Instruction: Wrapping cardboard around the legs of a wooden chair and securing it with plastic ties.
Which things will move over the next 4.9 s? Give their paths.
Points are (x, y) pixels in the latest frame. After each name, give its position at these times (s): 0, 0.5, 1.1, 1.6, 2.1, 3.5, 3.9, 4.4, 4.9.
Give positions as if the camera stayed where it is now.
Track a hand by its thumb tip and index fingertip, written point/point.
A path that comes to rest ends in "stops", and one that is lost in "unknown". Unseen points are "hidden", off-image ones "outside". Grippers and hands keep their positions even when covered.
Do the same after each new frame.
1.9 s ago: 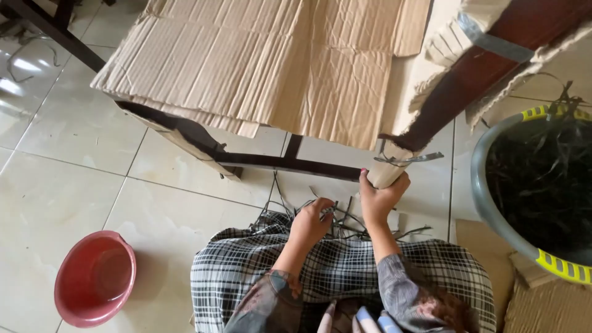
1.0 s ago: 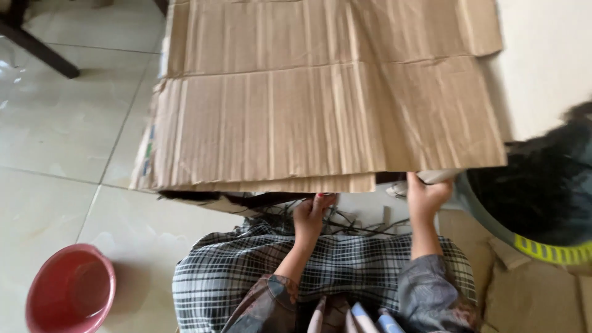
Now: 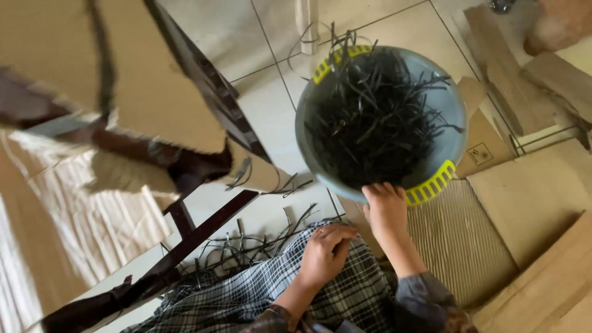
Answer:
grey basin with yellow handles: (381, 125) (392, 156) (392, 156) (392, 156) (392, 156) (392, 156) (383, 128) (365, 114) (370, 115)
bunch of black plastic ties: hidden hidden hidden hidden (395, 191) (427, 272) (436, 272) (414, 232) (450, 233)
left hand: (347, 238)/(357, 238) (354, 239)/(363, 244) (350, 237)/(362, 233) (366, 231)/(378, 228) (379, 225)/(377, 201) (419, 276)/(420, 250) (381, 221)/(366, 197) (349, 205)/(334, 189) (377, 221)/(354, 202)
right hand: (371, 206)/(366, 195) (365, 192)/(367, 182) (389, 212)/(391, 193) (414, 193)/(415, 174) (399, 207)/(406, 208) (421, 271)/(419, 287) (411, 268)/(415, 282) (400, 234)/(404, 239) (444, 245)/(457, 231)

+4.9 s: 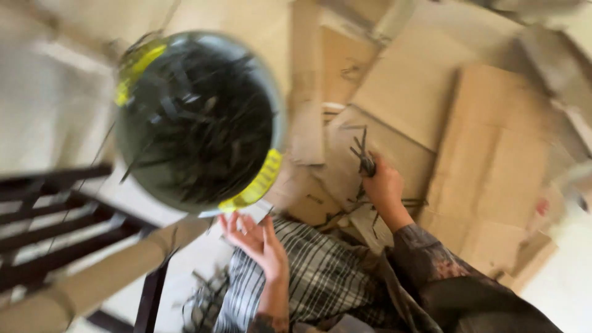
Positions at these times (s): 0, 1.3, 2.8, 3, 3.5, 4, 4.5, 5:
grey basin with yellow handles: (201, 123) (209, 146) stops
bunch of black plastic ties: (365, 159) (537, 303) outside outside outside (160, 332) outside outside
folded cardboard strip: hidden outside (459, 289) outside outside outside outside outside
left hand: (268, 217)/(239, 214) (430, 332)/(436, 323) outside/(414, 310) outside outside outside outside outside
right hand: (366, 174)/(371, 153) (487, 279)/(511, 270) (448, 310)/(459, 309) outside outside (211, 285)/(203, 277) outside outside

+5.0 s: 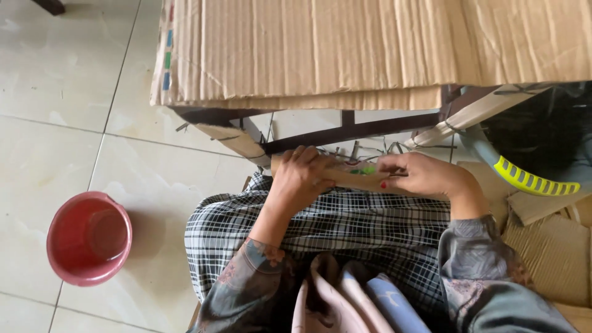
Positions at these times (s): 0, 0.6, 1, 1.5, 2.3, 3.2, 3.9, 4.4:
folded cardboard strip: (356, 174) (347, 134) (346, 135) (349, 132) (346, 128) stops
black plastic tie: hidden hidden hidden hidden hidden (373, 165) (331, 130) (336, 143)
left hand: (332, 186)/(329, 162) (308, 134)/(304, 137) (318, 142)/(312, 150) (329, 146)/(327, 125) (313, 167)/(321, 161) (346, 183)/(344, 178) (339, 161)/(340, 161) (338, 160)/(342, 154)
right hand: (381, 187)/(368, 173) (397, 133)/(393, 127) (385, 122)/(392, 123) (358, 144)/(373, 124) (323, 184)/(327, 182) (369, 181)/(374, 174) (329, 139)/(334, 127) (333, 128)/(333, 124)

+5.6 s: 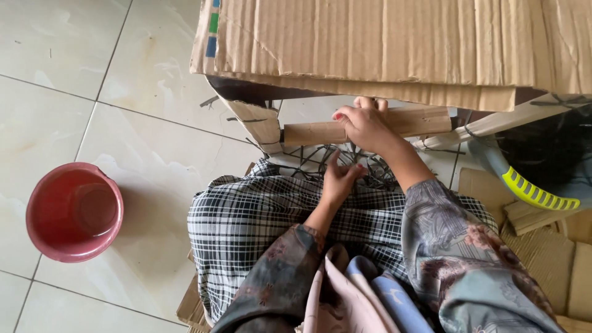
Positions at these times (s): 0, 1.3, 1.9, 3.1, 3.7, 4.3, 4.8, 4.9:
black plastic tie: (352, 143) (347, 139) (340, 126) (349, 142) (347, 134) (348, 135) (356, 134) (356, 131)
left hand: (362, 163)/(339, 153) (355, 157)/(345, 149) (342, 157)/(336, 147) (350, 149)/(352, 142) (347, 161)/(351, 156) (349, 169)/(352, 163) (353, 132)/(358, 123) (353, 128)/(358, 118)
right hand: (336, 118)/(338, 117) (345, 135)/(341, 118) (337, 129)/(338, 115) (333, 121)/(338, 121) (355, 155)/(348, 125) (354, 159)/(347, 150) (363, 140)/(359, 131) (367, 137)/(372, 123)

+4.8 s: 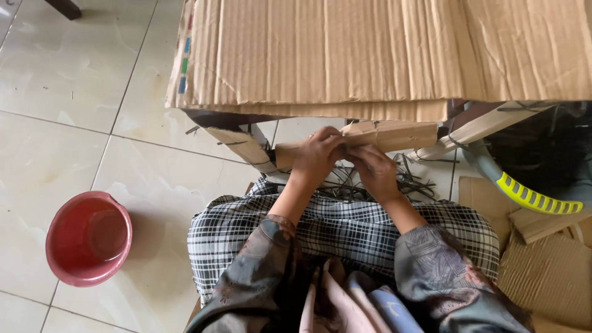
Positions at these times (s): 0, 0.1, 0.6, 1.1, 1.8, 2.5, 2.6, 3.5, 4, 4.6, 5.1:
black plastic tie: (343, 148) (343, 145) (351, 143) (354, 141) (338, 139) (338, 141) (338, 142) (342, 142) (346, 147) (345, 133) (338, 140)
left hand: (342, 146)/(346, 138) (341, 143)/(345, 133) (345, 142)/(351, 136) (351, 142)/(352, 137) (337, 138)/(332, 128) (331, 132)/(335, 128) (331, 129)/(333, 128) (340, 128)/(341, 129) (341, 138)/(345, 134) (342, 145)/(342, 142) (334, 136)/(332, 126)
right hand: (349, 153)/(344, 145) (353, 151)/(356, 137) (347, 146)/(347, 147) (357, 138)/(352, 141) (344, 139)/(340, 138) (354, 153)/(351, 156) (347, 157)/(345, 164) (354, 167)/(348, 166) (361, 166)/(358, 173) (351, 133)/(366, 124) (337, 138)/(339, 136)

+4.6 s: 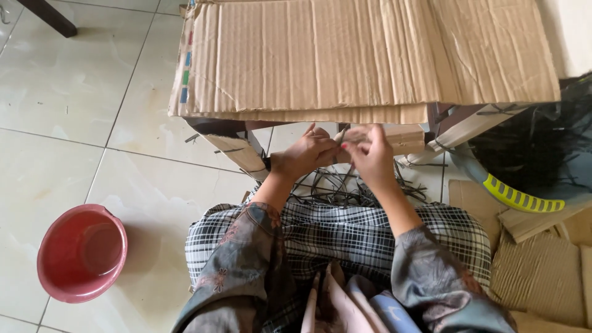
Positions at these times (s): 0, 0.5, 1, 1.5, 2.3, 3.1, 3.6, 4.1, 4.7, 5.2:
black plastic tie: (339, 142) (332, 148) (333, 150) stops
left hand: (336, 153)/(336, 150) (329, 144)/(326, 135) (328, 153)/(325, 132) (325, 146)/(330, 147) (326, 145)/(324, 141) (342, 188)/(353, 182) (334, 205)/(328, 205) (336, 206)/(336, 199) (321, 202)/(327, 201) (338, 201)/(339, 195)
right hand: (344, 141)/(359, 132) (332, 146)/(333, 144) (335, 149)/(331, 148) (336, 151)/(334, 148) (341, 152)/(338, 151) (352, 185)/(351, 187) (337, 205)/(334, 202) (333, 197)/(338, 193) (344, 182)/(342, 181) (342, 183)/(343, 183)

